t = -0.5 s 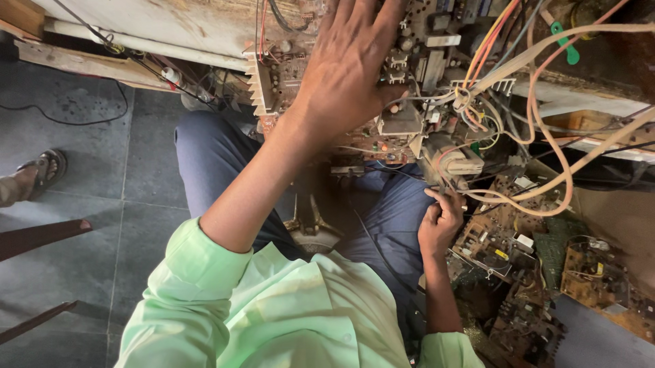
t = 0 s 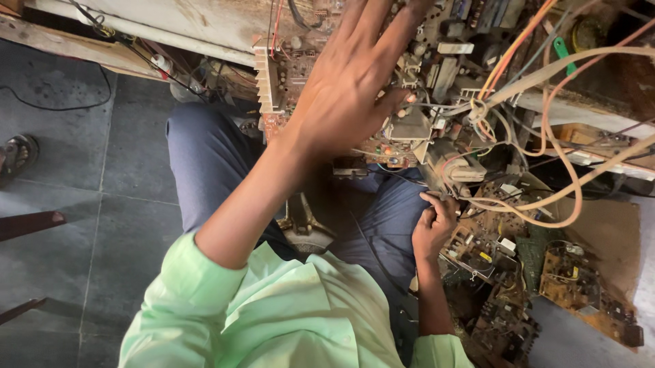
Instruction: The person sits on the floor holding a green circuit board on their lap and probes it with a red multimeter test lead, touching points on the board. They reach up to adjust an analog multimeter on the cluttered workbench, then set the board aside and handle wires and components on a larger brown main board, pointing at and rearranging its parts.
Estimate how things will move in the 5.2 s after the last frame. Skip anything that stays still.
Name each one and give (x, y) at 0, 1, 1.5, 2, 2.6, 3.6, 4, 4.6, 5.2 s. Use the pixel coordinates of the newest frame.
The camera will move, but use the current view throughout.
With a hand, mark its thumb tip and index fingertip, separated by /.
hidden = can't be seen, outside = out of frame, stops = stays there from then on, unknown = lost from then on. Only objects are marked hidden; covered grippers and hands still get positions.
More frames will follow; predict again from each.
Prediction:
pair of off-white wires: (446, 108) (446, 108) (446, 108) (446, 108) (424, 141) (431, 126) stops
left hand: (403, 92)/(409, 10) (344, 123)/(352, 103) (361, 130)/(362, 113) (373, 151)/(379, 143) (389, 169)/(391, 153) (348, 162)/(356, 121) (355, 164)/(361, 119) (373, 172)/(378, 130) (387, 187)/(389, 149)
right hand: (433, 210)/(423, 194) (424, 204)/(414, 190) (429, 209)/(427, 199) (436, 211)/(432, 201) (437, 211)/(429, 196) (424, 199)/(412, 187) (424, 203)/(413, 190) (432, 209)/(422, 195) (435, 213)/(424, 202)

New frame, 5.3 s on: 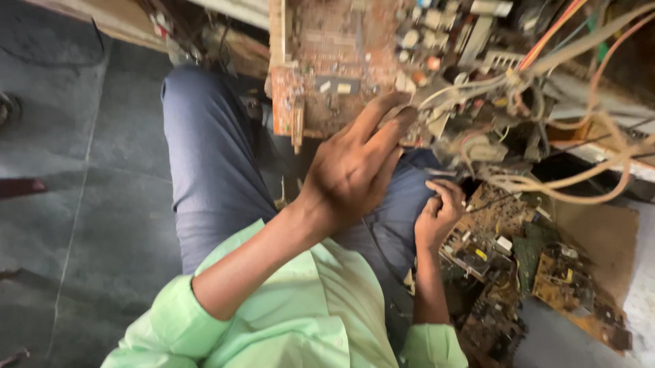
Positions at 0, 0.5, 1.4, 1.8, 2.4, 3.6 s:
pair of off-white wires: (455, 92) (447, 102) (439, 105) stops
left hand: (397, 151)/(410, 108) (375, 197)/(393, 154) (381, 177)/(379, 147) (394, 163)/(391, 132) (398, 155)/(383, 145) (366, 133)/(375, 121)
right hand: (439, 198)/(429, 184) (425, 215)/(416, 201) (431, 216)/(422, 203) (435, 214)/(427, 202) (435, 210)/(426, 197) (433, 209)/(426, 195)

